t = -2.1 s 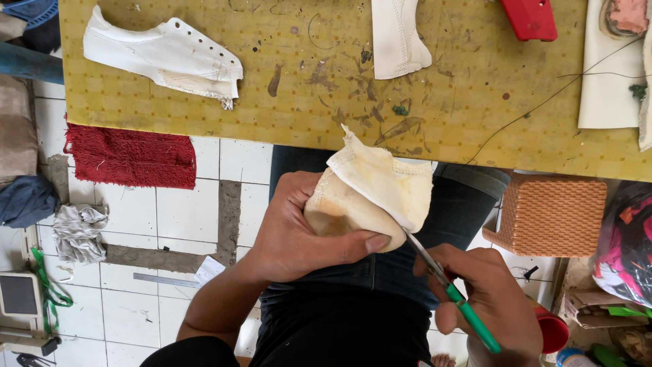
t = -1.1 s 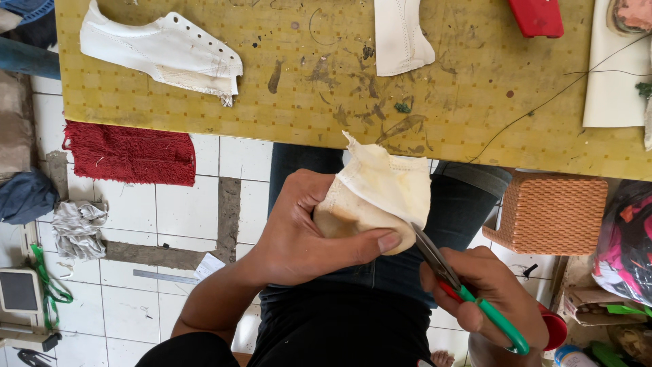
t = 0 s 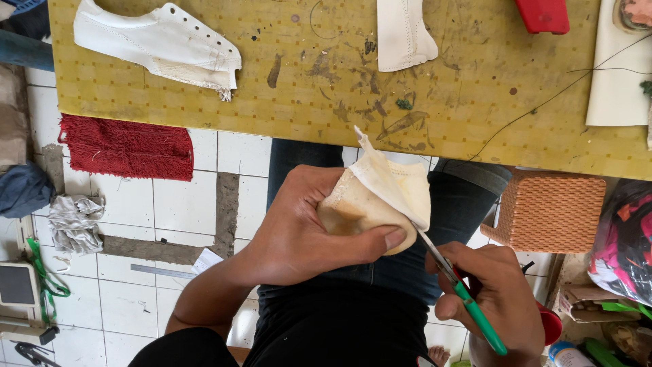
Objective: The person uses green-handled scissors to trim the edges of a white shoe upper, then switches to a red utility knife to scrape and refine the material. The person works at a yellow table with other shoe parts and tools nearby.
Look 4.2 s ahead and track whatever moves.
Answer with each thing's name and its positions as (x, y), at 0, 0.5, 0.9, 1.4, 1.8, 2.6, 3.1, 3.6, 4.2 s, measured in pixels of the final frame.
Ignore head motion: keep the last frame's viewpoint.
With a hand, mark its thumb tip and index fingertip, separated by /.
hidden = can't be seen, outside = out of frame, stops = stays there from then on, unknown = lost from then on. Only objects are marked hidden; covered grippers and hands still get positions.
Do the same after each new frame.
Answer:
scissors with green and red handles: (455, 282) (472, 261) (471, 188) (505, 211) (486, 185) (487, 171) (504, 185) (423, 257) (427, 260)
white shoe upper with tongue: (389, 190) (368, 163) (398, 216) (409, 186) (405, 190) (396, 164) (385, 140) (389, 142) (397, 150)
small cream shoe panel: hidden hidden hidden hidden hidden (356, 186) (335, 167) (339, 161) (353, 165)
left hand: (399, 236)/(383, 230) (375, 233)/(353, 216) (396, 258)/(382, 266) (323, 209)/(367, 154) (381, 240)/(380, 146) (371, 195)/(384, 183) (378, 186)/(368, 167) (378, 181)/(368, 152) (389, 188)/(379, 158)
right hand: (443, 312)/(432, 279) (462, 292)/(448, 259) (451, 228)/(439, 198) (412, 202)/(480, 194) (435, 191)/(457, 167) (406, 197)/(457, 179) (439, 214)/(482, 171) (438, 293)/(396, 273) (446, 300)/(398, 275)

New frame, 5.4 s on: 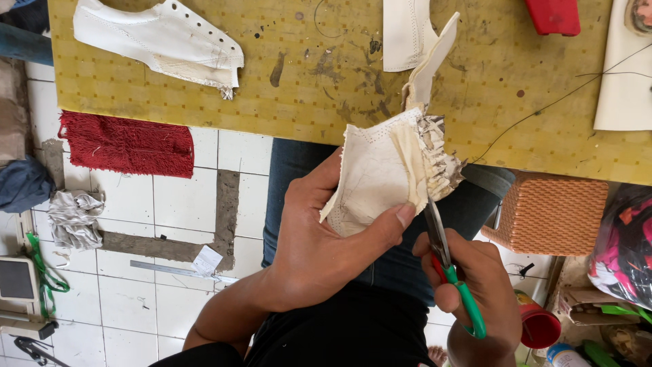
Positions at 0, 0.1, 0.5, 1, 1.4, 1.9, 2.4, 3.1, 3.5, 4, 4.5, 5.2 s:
scissors with green and red handles: (445, 260) (445, 260) (446, 263) (447, 280) (446, 281) (447, 281) (447, 273) (458, 292) (457, 292) (451, 290) (461, 266) (461, 292)
white shoe upper with tongue: (428, 151) (429, 151) (431, 152) (412, 158) (411, 169) (415, 177) (409, 175) (418, 186) (416, 188) (417, 190) (405, 193) (416, 192)
small cream shoe panel: (377, 173) (378, 173) (380, 178) (369, 193) (361, 201) (365, 210) (365, 212) (362, 219) (363, 221) (362, 226) (370, 243) (366, 229)
left hand: (409, 207)/(401, 167) (409, 207)/(401, 167) (414, 214)/(403, 172) (410, 226)/(391, 215) (400, 238)/(379, 227) (403, 245)/(382, 239) (402, 250)/(375, 248) (399, 257)/(374, 245) (399, 260)/(365, 256) (396, 263)/(370, 261) (402, 274)/(372, 270) (398, 270)/(384, 241)
right hand: (452, 297)/(417, 265) (451, 296)/(415, 265) (454, 296)/(420, 267) (475, 323)/(413, 294) (470, 322)/(407, 290) (479, 325)/(414, 290) (467, 317)/(418, 284) (492, 335)/(417, 306) (491, 335)/(418, 307) (479, 332)/(419, 302) (481, 312)/(441, 304) (498, 333)/(421, 309)

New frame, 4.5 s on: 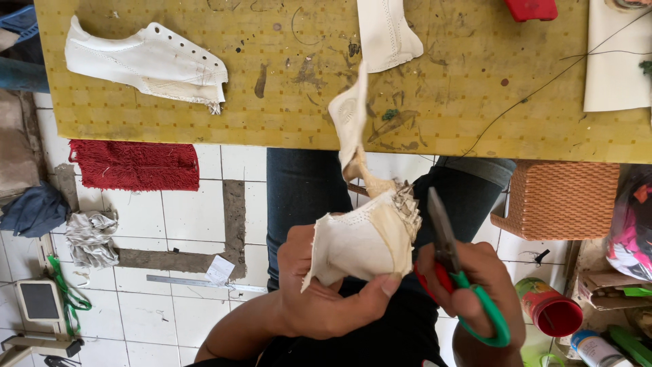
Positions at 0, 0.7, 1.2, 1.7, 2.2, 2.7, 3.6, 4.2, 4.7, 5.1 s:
scissors with green and red handles: (450, 263) (449, 289) (444, 286) (441, 286) (442, 289) (441, 291) (435, 271) (434, 271) (431, 253) (431, 244)
white shoe upper with tongue: (391, 194) (403, 192) (401, 191) (397, 192) (403, 187) (409, 188) (394, 178) (402, 178) (375, 161) (384, 147)
small cream shoe panel: (361, 245) (356, 232) (355, 234) (354, 230) (362, 243) (362, 244) (355, 228) (358, 233) (356, 209) (351, 204)
left hand: (393, 274)/(363, 271) (390, 270)/(375, 242) (386, 273)/(369, 245) (385, 270)/(376, 234) (386, 285)/(353, 226) (384, 285)/(370, 229) (381, 269)/(377, 217) (379, 273)/(371, 224) (381, 251)/(381, 222) (370, 242)/(372, 189)
right hand: (465, 308)/(436, 301) (478, 329)/(415, 308) (472, 326)/(426, 311) (473, 323)/(420, 318) (474, 329)/(413, 312) (466, 329)/(409, 301) (467, 308)/(413, 304) (450, 313)/(405, 280) (438, 292)/(406, 265) (453, 274)/(404, 267)

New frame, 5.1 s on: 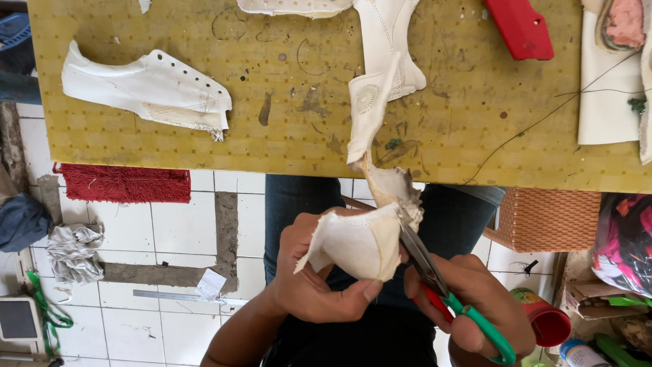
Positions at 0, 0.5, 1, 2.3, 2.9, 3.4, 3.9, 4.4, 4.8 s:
scissors with green and red handles: (438, 284) (436, 288) (434, 282) (395, 191) (382, 180) (400, 173) (411, 217) (423, 251) (433, 288)
white shoe upper with tongue: (389, 186) (398, 197) (390, 190) (342, 95) (342, 102) (355, 102) (368, 132) (397, 162) (417, 171)
small cream shoe panel: (357, 243) (361, 255) (359, 245) (325, 153) (306, 155) (344, 175) (359, 188) (380, 232) (400, 266)
left hand: (377, 282)/(377, 226) (382, 296)/(382, 232) (383, 287)/(384, 234) (337, 193)/(355, 147) (293, 193)/(333, 134) (350, 212)/(349, 150) (366, 174)/(343, 172) (372, 202)/(371, 216) (384, 237)/(381, 243)
right hand: (466, 326)/(409, 302) (459, 332)/(403, 300) (447, 324)/(403, 289) (406, 216)/(381, 222) (393, 199)/(366, 206) (431, 187)/(378, 212) (418, 239)/(389, 233) (450, 285)/(406, 269) (444, 325)/(421, 299)

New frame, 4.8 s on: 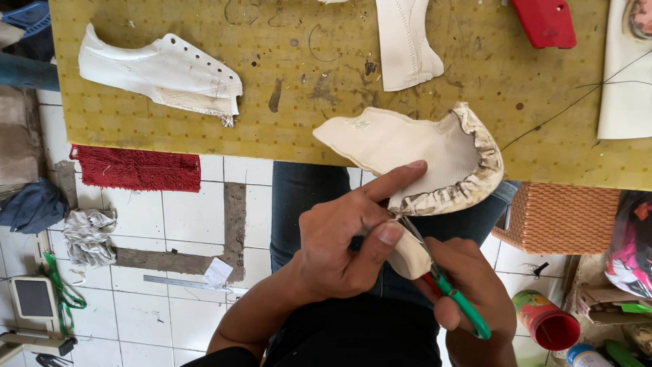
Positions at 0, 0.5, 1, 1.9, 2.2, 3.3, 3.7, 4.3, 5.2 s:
scissors with green and red handles: (440, 279) (445, 296) (455, 307) hidden hidden hidden hidden hidden hidden
white shoe upper with tongue: (428, 158) (443, 172) (444, 168) hidden hidden hidden hidden hidden hidden
small cream shoe panel: (407, 255) (424, 265) (430, 261) (467, 28) (456, 56) (429, 126) stops
left hand: (392, 224)/(388, 231) (409, 242)/(408, 240) (416, 240)/(419, 237) unknown
right hand: (450, 315)/(427, 291) (443, 329)/(434, 300) (443, 325)/(447, 290) unknown

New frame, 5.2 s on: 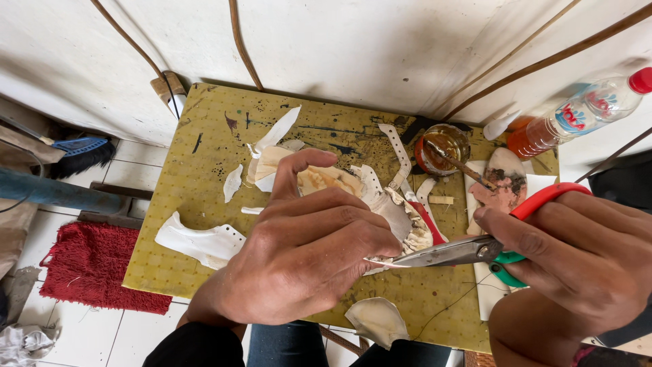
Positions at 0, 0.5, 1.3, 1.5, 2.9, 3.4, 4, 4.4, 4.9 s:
scissors with green and red handles: (486, 250) (486, 251) (477, 248) (475, 246) (465, 241) (464, 243) (462, 246) (458, 245) (538, 205)
white shoe upper with tongue: (395, 226) (393, 226) (388, 222) (388, 222) (383, 226) (379, 230) (379, 231) (380, 232) (407, 211)
left hand: (384, 234)/(387, 255) (381, 230)/(383, 255) (366, 220)/(376, 244) (372, 218)/(378, 241) (390, 237)/(378, 233) (380, 238)/(373, 236) (372, 238)/(374, 233) (383, 243)/(372, 240) (405, 227)/(425, 178)
right hand: (508, 268)/(487, 211) (508, 272)/(484, 212) (492, 255)/(478, 214) (494, 245)/(478, 212) (478, 240)/(469, 208) (478, 237)/(469, 212) (476, 237)/(469, 216) (480, 249)/(469, 220) (458, 248)/(500, 203)

